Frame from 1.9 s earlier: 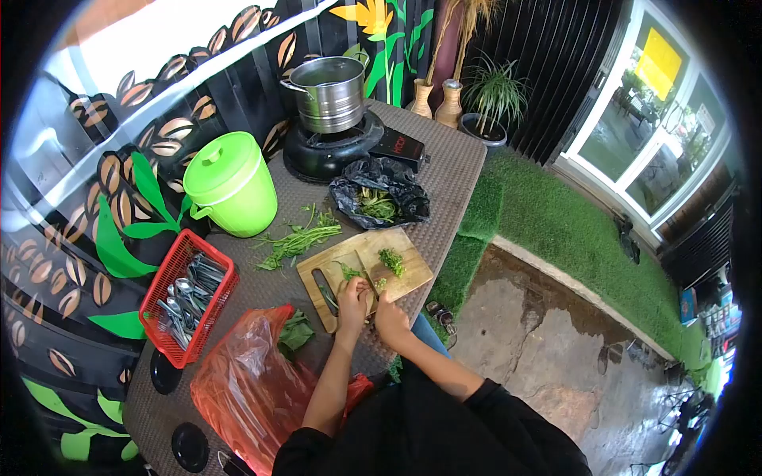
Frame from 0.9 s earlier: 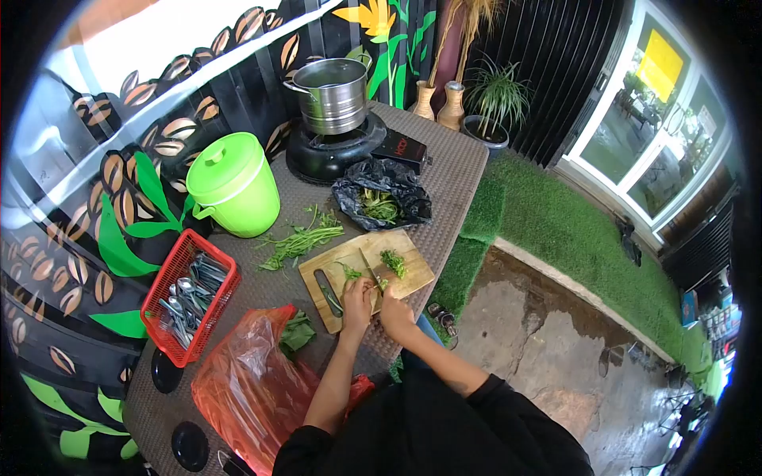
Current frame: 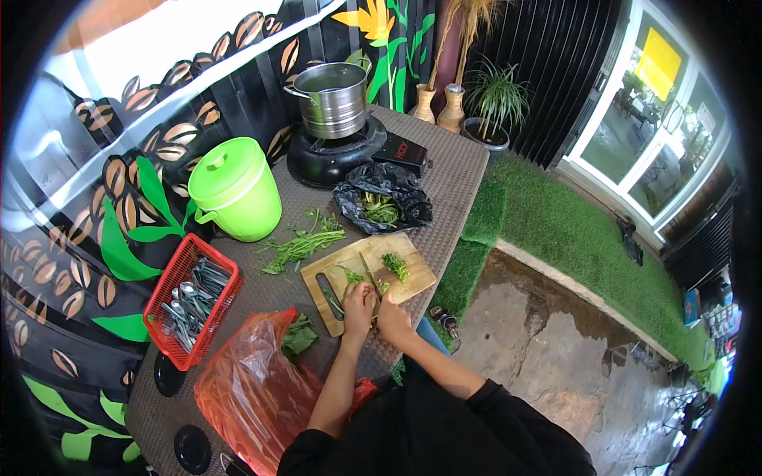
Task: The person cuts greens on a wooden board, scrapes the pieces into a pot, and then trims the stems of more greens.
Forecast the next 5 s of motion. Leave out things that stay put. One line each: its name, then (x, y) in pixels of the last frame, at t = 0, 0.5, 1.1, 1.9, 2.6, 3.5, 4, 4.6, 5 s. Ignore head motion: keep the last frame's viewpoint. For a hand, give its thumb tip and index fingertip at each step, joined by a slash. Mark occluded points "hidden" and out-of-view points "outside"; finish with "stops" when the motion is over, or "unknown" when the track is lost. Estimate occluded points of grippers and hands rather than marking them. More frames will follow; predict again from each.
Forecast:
long green stalk: (332, 305) (332, 305) (332, 305) (332, 305) (332, 305) (332, 305) (349, 311) (364, 300) (363, 300)
left hand: (371, 289)/(370, 285) (372, 290)/(373, 282) (372, 286)/(370, 282) (369, 291)/(368, 281) (371, 289)/(364, 276) (372, 288)/(369, 280) (361, 320)/(361, 310) (376, 294)/(375, 289) (375, 294)/(375, 289)
right hand: (383, 306)/(387, 296) (392, 302)/(396, 283) (386, 307)/(393, 294) (382, 301)/(389, 290) (379, 305)/(387, 293) (388, 297)/(398, 292) stops

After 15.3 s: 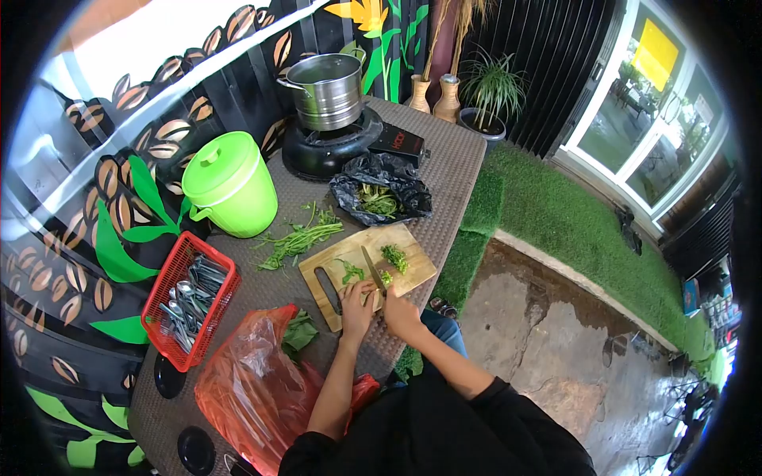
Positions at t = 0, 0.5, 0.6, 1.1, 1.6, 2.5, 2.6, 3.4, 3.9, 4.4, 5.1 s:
right hand: (388, 303)/(395, 285) (395, 300)/(400, 289) (397, 296)/(401, 285) (390, 305)/(398, 289) (391, 301)/(396, 284) (386, 306)/(391, 300) (385, 299)/(390, 290) (383, 299)/(389, 288) (395, 297)/(401, 285) (388, 308)/(394, 295) (387, 301)/(393, 295)

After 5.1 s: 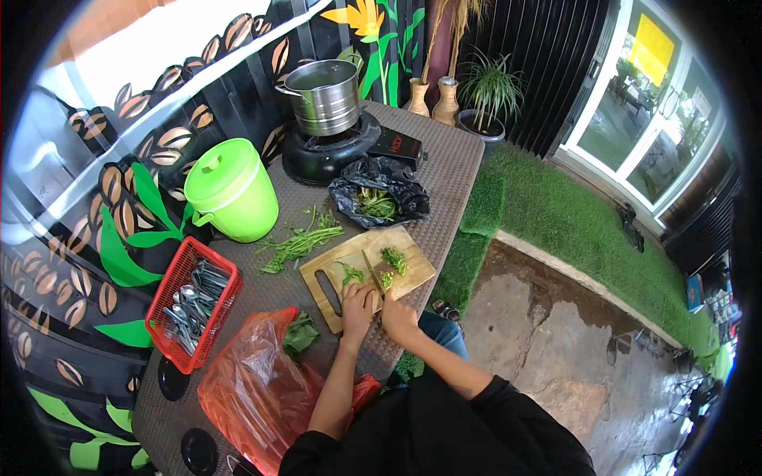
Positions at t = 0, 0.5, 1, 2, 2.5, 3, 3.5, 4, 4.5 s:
left hand: (372, 289)/(372, 285) (372, 289)/(372, 286) (370, 289)/(365, 276) (377, 282)/(375, 279) (379, 283)/(377, 274) (376, 283)/(370, 269) (376, 283)/(368, 271) (376, 285)/(369, 278) (366, 280)/(367, 279)
right hand: (386, 302)/(392, 296) (385, 301)/(390, 289) (384, 297)/(388, 283) (394, 296)/(399, 282) (393, 294)/(398, 288) (390, 299)/(396, 285) (388, 292)/(391, 275) (387, 293)/(392, 281) (393, 288)/(400, 275)

